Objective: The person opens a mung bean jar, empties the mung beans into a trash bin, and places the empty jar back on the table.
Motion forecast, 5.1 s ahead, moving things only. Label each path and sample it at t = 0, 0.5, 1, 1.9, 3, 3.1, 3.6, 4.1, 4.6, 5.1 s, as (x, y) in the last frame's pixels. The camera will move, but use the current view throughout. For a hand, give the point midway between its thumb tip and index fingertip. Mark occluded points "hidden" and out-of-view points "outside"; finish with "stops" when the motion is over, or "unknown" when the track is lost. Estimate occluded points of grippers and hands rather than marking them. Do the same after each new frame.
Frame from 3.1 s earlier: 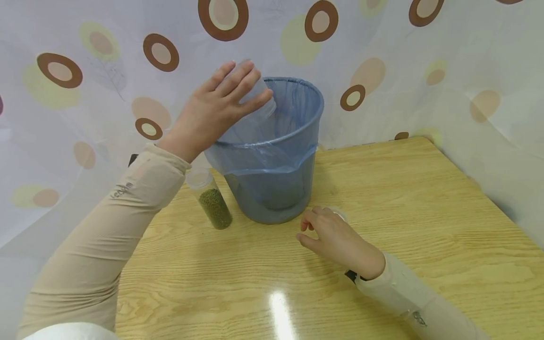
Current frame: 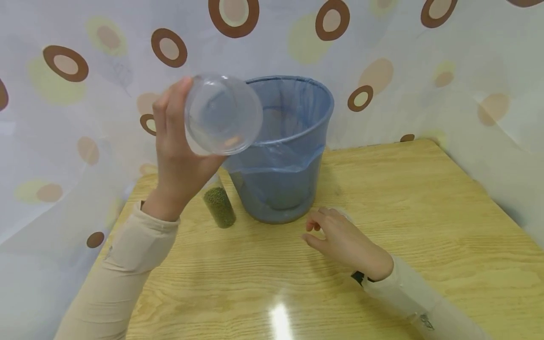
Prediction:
wide clear plastic jar: (220, 114) (220, 153) (266, 213) (301, 238) (308, 235) (308, 235) (308, 233) (308, 233) (303, 236) (303, 236)
left hand: (226, 114) (232, 155) (261, 210) (303, 236) (309, 236) (309, 236) (306, 233) (303, 234) (290, 234) (255, 214)
right hand: (312, 234) (317, 229) (325, 230) (332, 240) (340, 244) (340, 244) (340, 246) (337, 247) (339, 245) (336, 228)

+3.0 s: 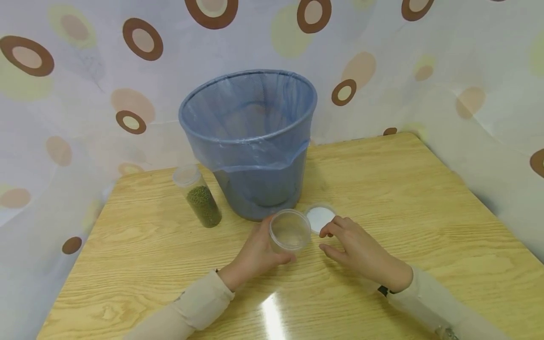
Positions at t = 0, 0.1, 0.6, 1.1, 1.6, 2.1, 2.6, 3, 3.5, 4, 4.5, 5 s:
tall clear mung bean jar: (198, 196) (198, 196) (198, 196) (198, 196) (198, 196) (198, 196) (198, 196) (197, 198) (198, 197) (197, 198) (202, 205) (212, 210)
small translucent jar lid: (186, 175) (186, 175) (186, 175) (186, 175) (186, 175) (186, 175) (186, 175) (187, 175) (188, 174) (187, 175) (193, 182) (210, 186)
left hand: (294, 232) (294, 233) (292, 230) (289, 230) (275, 232) (240, 212) (192, 191) (205, 188) (208, 186) (208, 186) (214, 193) (227, 199)
right hand: (325, 240) (325, 240) (325, 242) (322, 243) (324, 241) (321, 224) (302, 221) (296, 222) stops

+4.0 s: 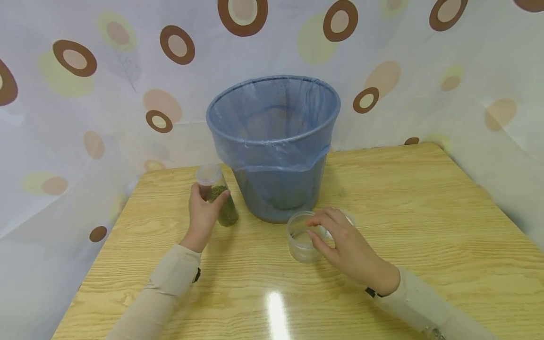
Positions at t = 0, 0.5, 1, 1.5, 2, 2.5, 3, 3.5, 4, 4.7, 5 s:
tall clear mung bean jar: (218, 196) (222, 203) (232, 209) (255, 216) (271, 233) (271, 235) (272, 236) (271, 236) (270, 243) (269, 240) (267, 238)
small translucent jar lid: (209, 174) (215, 180) (231, 186) (265, 204) (288, 224) (290, 225) (290, 225) (290, 224) (288, 234) (287, 226) (285, 224)
left hand: (227, 186) (233, 193) (247, 199) (269, 213) (284, 228) (286, 230) (286, 232) (286, 233) (284, 240) (284, 237) (282, 234)
right hand: (313, 228) (313, 229) (314, 225) (309, 213) (289, 215) (287, 222) (285, 222) (284, 222) (282, 233) (283, 214) (281, 218)

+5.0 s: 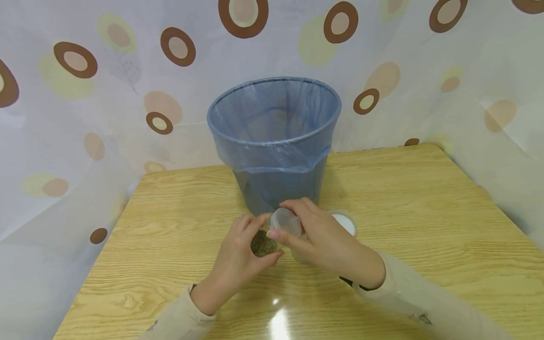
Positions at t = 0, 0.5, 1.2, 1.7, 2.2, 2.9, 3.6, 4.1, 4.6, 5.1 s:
tall clear mung bean jar: (269, 239) (267, 240) (269, 244) (269, 246) (270, 247) (270, 250) (269, 248) (261, 246) (243, 241) (226, 236)
small translucent jar lid: (286, 225) (286, 227) (290, 232) (291, 233) (292, 235) (290, 239) (291, 236) (287, 235) (282, 248) (270, 270)
left hand: (283, 235) (281, 235) (284, 240) (285, 241) (285, 242) (285, 247) (285, 244) (276, 241) (260, 234) (244, 227)
right hand: (282, 219) (281, 222) (288, 218) (287, 230) (288, 236) (284, 241) (283, 232) (280, 231) (277, 245) (267, 266)

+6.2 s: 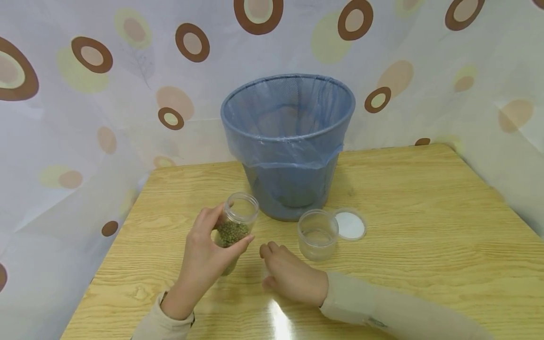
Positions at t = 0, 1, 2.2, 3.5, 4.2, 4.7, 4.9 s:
tall clear mung bean jar: (234, 232) (238, 235) (227, 210) (206, 105) (210, 97) (212, 93) (210, 93)
left hand: (251, 220) (254, 222) (245, 196) (241, 98) (248, 94) stops
right hand: (270, 270) (271, 255) (307, 262) stops

